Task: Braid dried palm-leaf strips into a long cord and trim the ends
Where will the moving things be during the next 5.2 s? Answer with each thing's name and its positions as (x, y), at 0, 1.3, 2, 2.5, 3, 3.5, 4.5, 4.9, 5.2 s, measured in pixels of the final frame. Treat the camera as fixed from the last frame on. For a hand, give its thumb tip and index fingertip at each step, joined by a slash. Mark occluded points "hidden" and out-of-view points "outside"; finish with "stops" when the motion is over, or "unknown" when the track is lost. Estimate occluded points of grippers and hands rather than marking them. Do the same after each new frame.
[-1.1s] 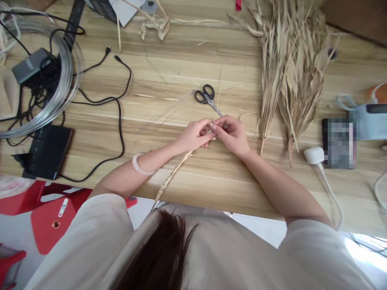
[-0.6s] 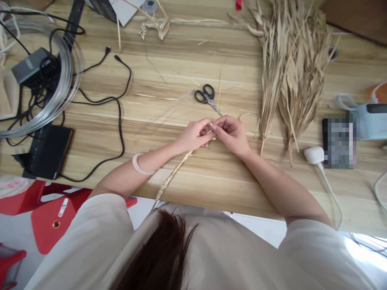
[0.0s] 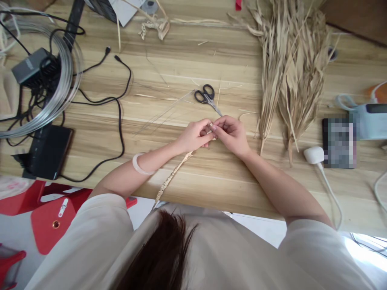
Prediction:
right hand: (212, 127)/(214, 130) (212, 128)/(214, 130) (213, 126)/(215, 129) (220, 120)/(222, 125) (228, 113)/(233, 124) (232, 109)/(236, 121) (219, 123)/(222, 122) (218, 121)/(218, 119) (220, 117)/(223, 119)

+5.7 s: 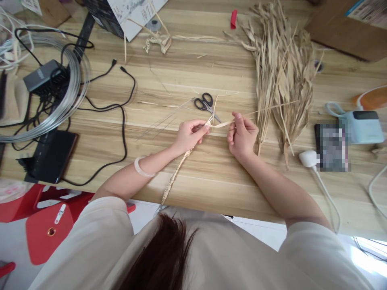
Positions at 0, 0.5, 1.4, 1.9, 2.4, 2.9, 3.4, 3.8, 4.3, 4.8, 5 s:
left hand: (212, 127)/(211, 128) (210, 126)/(209, 127) (212, 127)/(212, 126) (214, 133)/(216, 134) (210, 131)/(213, 121) (205, 122)/(205, 118) (204, 119)/(204, 116) (212, 131)/(213, 127) (213, 130)/(208, 130) stops
right hand: (238, 113)/(232, 116) (237, 115)/(230, 111) (216, 126)/(219, 127) (214, 130)/(215, 131) (215, 131)/(212, 132) (213, 134)/(211, 136) (211, 134)/(212, 136) (212, 130)/(212, 132) (212, 130)/(213, 135) stops

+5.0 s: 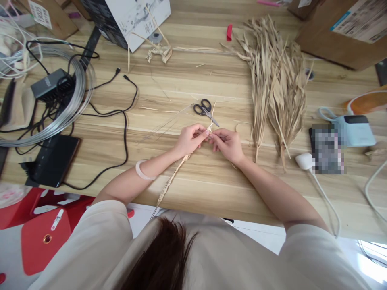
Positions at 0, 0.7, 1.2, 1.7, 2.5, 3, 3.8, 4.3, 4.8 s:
right hand: (210, 135)/(210, 140) (213, 134)/(215, 141) (213, 135)/(216, 143) (209, 136)/(212, 138) (212, 135)/(214, 135) (212, 135)/(215, 135) (212, 136)/(217, 137) stops

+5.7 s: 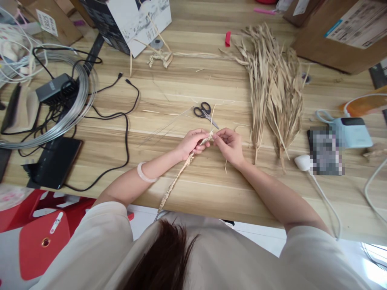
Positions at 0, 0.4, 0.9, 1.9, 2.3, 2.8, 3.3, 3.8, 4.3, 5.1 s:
left hand: (211, 136)/(208, 137) (212, 136)/(207, 140) (212, 137)/(209, 140) (208, 139)/(205, 142) (208, 138)/(205, 141) (206, 137)/(205, 140) (204, 134)/(204, 139) (204, 135)/(204, 140) (207, 136)/(207, 144) (207, 136)/(207, 141)

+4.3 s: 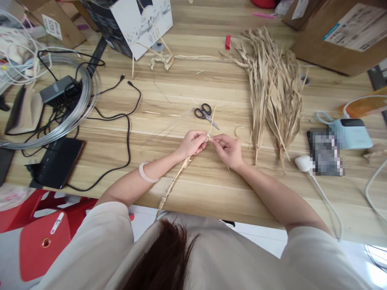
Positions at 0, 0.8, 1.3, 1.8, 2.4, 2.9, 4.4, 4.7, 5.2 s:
left hand: (208, 137)/(208, 144) (208, 137)/(208, 142) (213, 132)/(211, 141) (213, 134)/(208, 141) (213, 132)/(207, 141) (209, 131)/(207, 141) (213, 131)/(206, 140) (211, 129)/(205, 139) (210, 131)/(205, 140)

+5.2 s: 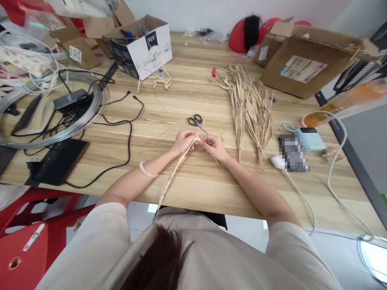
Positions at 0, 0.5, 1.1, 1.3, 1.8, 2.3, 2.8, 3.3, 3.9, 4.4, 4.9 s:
braided palm-leaf cord: (180, 161) (180, 161) (180, 163) (182, 161) (187, 158) (189, 152) (191, 150) stops
left hand: (201, 133)/(197, 141) (201, 134)/(199, 138) (205, 139)/(201, 144) (204, 138)/(201, 142) (203, 151)/(201, 149) (172, 168)/(174, 162) (169, 173)/(168, 167) (168, 173)/(169, 170) (170, 173)/(169, 173) (182, 165)/(180, 160) (181, 160)/(183, 160)
right hand: (198, 142)/(202, 146) (202, 136)/(203, 143) (202, 136)/(203, 146) (207, 132)/(208, 143) (216, 125)/(220, 134) (218, 126)/(221, 134) (218, 124)/(217, 134) (218, 124)/(217, 133) (218, 124)/(218, 133) (217, 125)/(217, 135) (218, 127)/(215, 135)

